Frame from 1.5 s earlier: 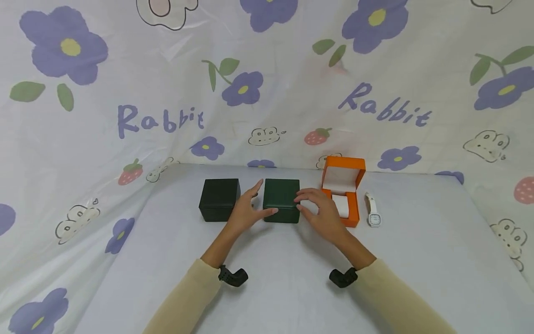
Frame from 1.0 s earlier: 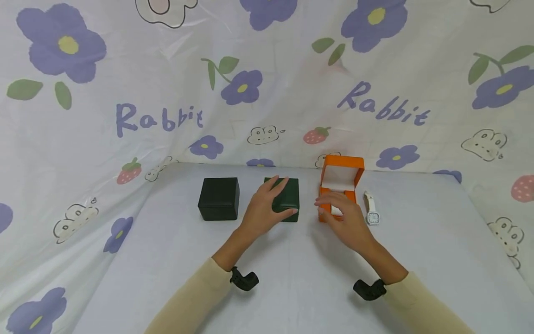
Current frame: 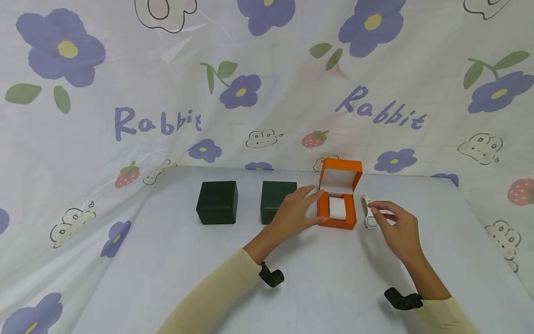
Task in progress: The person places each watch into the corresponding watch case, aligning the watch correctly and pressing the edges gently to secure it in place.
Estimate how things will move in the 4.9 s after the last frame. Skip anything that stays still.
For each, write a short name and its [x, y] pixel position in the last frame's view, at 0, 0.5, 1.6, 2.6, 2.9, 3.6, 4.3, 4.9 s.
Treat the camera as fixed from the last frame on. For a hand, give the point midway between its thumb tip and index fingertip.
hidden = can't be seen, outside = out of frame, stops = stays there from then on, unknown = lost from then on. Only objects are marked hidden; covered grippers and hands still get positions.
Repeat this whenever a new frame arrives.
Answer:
white wristwatch: [370, 220] [370, 220] [370, 219] [370, 214] [368, 211] [365, 208] [365, 203] [359, 201]
left hand: [323, 202] [327, 198] [332, 202] [333, 204] [332, 205] [332, 205] [336, 199] [330, 197]
right hand: [365, 203] [373, 206] [367, 212] [369, 207] [367, 205] [365, 202] [366, 196] [361, 193]

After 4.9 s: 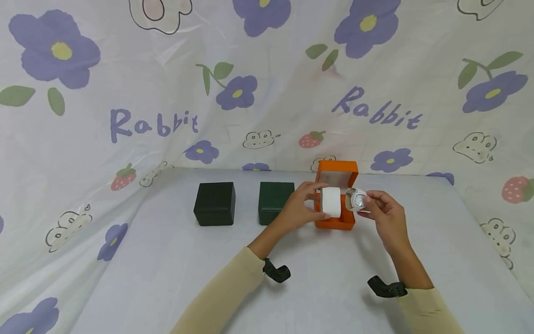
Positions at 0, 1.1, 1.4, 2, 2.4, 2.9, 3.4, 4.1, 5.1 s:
white wristwatch: [356, 200] [331, 203] [328, 203] [324, 203] [321, 202] [317, 203] [316, 205] [316, 205] [312, 206]
white watch cushion: [330, 201] [317, 207] [316, 207] [315, 206] [313, 206] [310, 206] [309, 208] stops
left hand: [327, 197] [314, 203] [313, 202] [311, 202] [310, 201] [305, 202] stops
right hand: [358, 192] [331, 195] [328, 194] [325, 194] [323, 194] [321, 198] [314, 207] stops

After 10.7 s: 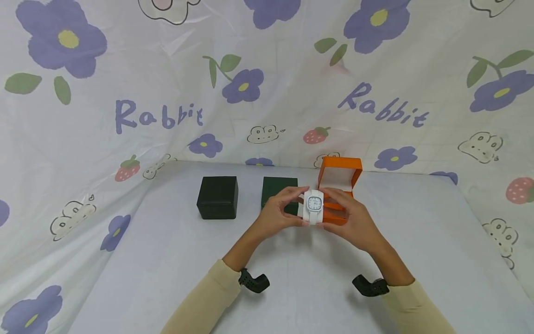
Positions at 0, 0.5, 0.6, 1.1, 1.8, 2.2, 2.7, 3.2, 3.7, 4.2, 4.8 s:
white wristwatch: [315, 204] [321, 202] [323, 201] [330, 198] [337, 197] [340, 196] [342, 196] [342, 196] [340, 198] stops
white watch cushion: [313, 206] [320, 205] [321, 204] [328, 201] [336, 199] [339, 199] [341, 200] [341, 200] [340, 201] stops
left hand: [309, 202] [315, 200] [316, 199] [321, 196] [328, 194] [331, 194] [333, 194] [333, 194] [331, 195] stops
right hand: [318, 204] [325, 203] [326, 202] [332, 198] [339, 196] [341, 195] [343, 195] [343, 195] [342, 197] stops

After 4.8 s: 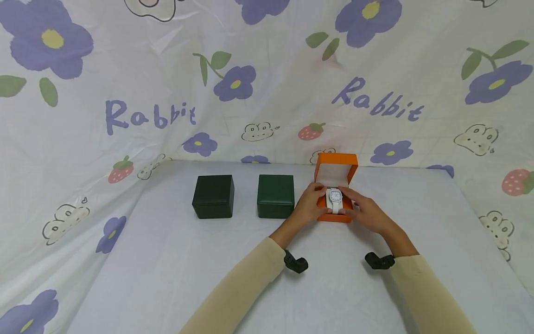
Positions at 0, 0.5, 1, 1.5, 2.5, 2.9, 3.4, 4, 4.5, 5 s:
right hand: [336, 196] [340, 192] [357, 169] [352, 154] [340, 164] [341, 170] [340, 178] [340, 186] [340, 190] [340, 194]

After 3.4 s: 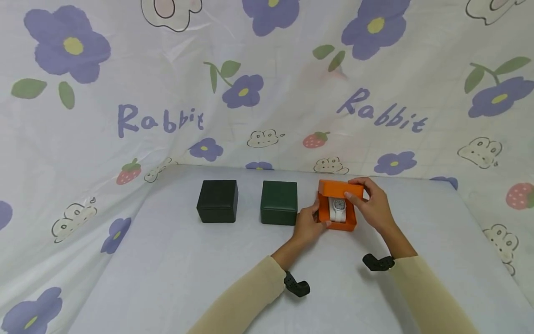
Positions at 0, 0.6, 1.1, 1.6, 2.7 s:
right hand: [344, 185] [343, 193] [344, 198] [344, 202] [344, 210]

